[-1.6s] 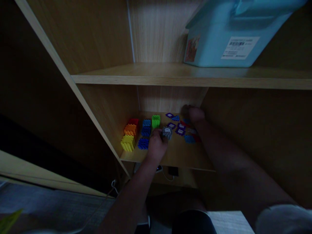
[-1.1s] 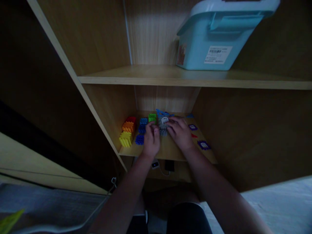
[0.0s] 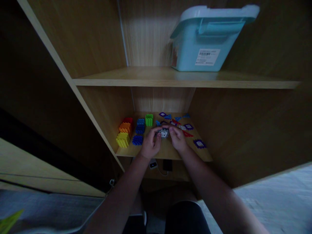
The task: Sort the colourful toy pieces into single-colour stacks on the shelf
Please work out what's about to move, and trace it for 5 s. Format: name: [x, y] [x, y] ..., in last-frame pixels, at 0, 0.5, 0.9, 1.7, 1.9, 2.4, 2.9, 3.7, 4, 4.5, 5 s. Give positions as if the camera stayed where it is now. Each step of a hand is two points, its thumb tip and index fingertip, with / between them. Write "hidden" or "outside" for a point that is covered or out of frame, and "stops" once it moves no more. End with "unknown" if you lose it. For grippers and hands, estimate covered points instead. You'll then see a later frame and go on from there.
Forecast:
grey square toy piece: [164, 133] [161, 130] [157, 128] [160, 125] [160, 125] [160, 127] [160, 127] hidden hidden hidden hidden
grey square toy piece: hidden [154, 129] [152, 128] [149, 127] [150, 127] [149, 128] [151, 127] [157, 129] [161, 125] stops
left hand: [160, 135]/[161, 129] [157, 129]/[154, 124] [153, 127]/[152, 125] [146, 125]/[145, 123] [147, 126]/[146, 123] [147, 126]/[146, 123] [150, 127]/[149, 123] [152, 130]/[155, 124] [151, 129]/[152, 123] [153, 130]/[154, 125] [153, 130]/[154, 125]
right hand: [170, 128]/[162, 128] [178, 123]/[175, 122] [165, 130]/[163, 125] [164, 128]/[166, 123] [163, 129]/[165, 124] [163, 130]/[165, 125] [163, 130]/[164, 125] [161, 133]/[161, 128] [164, 128]/[166, 123] [163, 129]/[165, 124] [163, 131]/[164, 124]

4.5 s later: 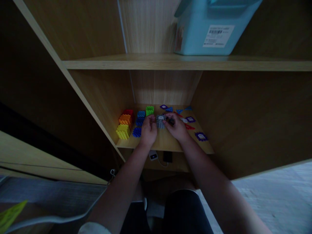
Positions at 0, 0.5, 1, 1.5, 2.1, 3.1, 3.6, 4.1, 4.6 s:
stack of grey toy pieces: [161, 124] [161, 124] [161, 122] [154, 122] [149, 119] stops
grey square toy piece: [160, 118] [160, 118] [161, 119] [154, 117] [149, 115] stops
purple square toy piece: [173, 121] [173, 121] [173, 121] [173, 121] [173, 121] [173, 121] [173, 121] [168, 122] [164, 132]
left hand: [153, 122]/[155, 117] [153, 121]/[155, 117] [166, 138]/[165, 141] [167, 146]/[164, 150] [167, 144]/[164, 148] [144, 211]/[146, 215] [146, 213]/[148, 212] [145, 216]/[148, 217] [150, 203]/[156, 203]
right hand: [164, 121]/[166, 116] [163, 123]/[165, 116] [162, 130]/[165, 115] [158, 128]/[160, 113] [159, 126]/[161, 116] [179, 123]/[183, 118] [179, 123]/[181, 122] [169, 127]/[167, 124] [170, 128]/[164, 127]

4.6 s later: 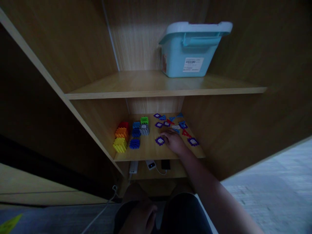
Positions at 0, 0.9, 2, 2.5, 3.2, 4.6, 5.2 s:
purple square toy piece: [159, 125] [159, 124] [166, 133] [158, 136] [157, 137] stops
purple square toy piece: [167, 124] [167, 124] [167, 124] [167, 124] [167, 124] [163, 130] [162, 132]
left hand: [152, 216]/[158, 214] [162, 147]/[162, 142] [155, 143]/[155, 139] [153, 143]/[155, 138] stops
right hand: [165, 136]/[160, 136] [164, 134]/[159, 128] [165, 135]/[167, 130] [159, 140]/[158, 135] [159, 141]/[158, 135] [164, 134]/[164, 130] [164, 133]/[165, 132]

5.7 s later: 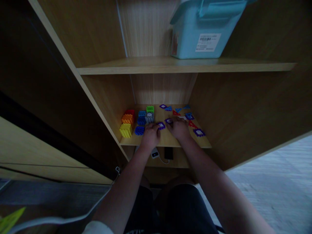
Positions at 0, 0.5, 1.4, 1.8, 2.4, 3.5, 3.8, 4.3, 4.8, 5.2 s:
purple square toy piece: [169, 121] [172, 118] [168, 124] [170, 123] [171, 122] [162, 125] stops
right hand: [168, 123]/[171, 121] [179, 122]/[176, 120] [170, 124]/[170, 123] [169, 126]/[170, 119] [170, 125]/[172, 121] [165, 128]/[164, 119] [165, 129]/[166, 117] [164, 129]/[165, 118] stops

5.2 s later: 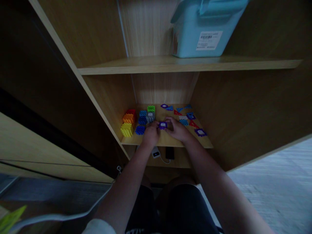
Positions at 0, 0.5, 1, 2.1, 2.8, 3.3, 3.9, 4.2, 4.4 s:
purple square toy piece: [201, 133] [201, 133] [201, 133] [177, 133] [174, 126] [163, 123] stops
right hand: [165, 129]/[165, 119] [165, 129]/[165, 120] [164, 129]/[164, 120] [178, 137]/[178, 128] [176, 129]/[179, 120] [166, 126]/[169, 117] [165, 127]/[167, 119] [165, 127]/[166, 120] [172, 121]/[174, 117]

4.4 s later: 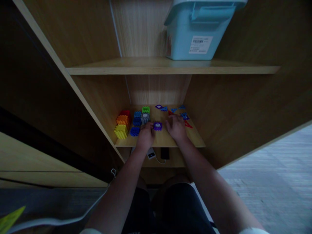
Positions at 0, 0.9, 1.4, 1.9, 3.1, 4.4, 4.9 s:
purple square toy piece: [185, 116] [185, 116] [183, 118] [181, 119] [172, 123] [159, 123] [157, 124]
right hand: [167, 122]/[169, 118] [172, 119]/[179, 116] [184, 122]/[182, 123] [182, 119]/[182, 117] [171, 125]/[170, 121] [159, 126]/[160, 121] [159, 128]/[159, 123]

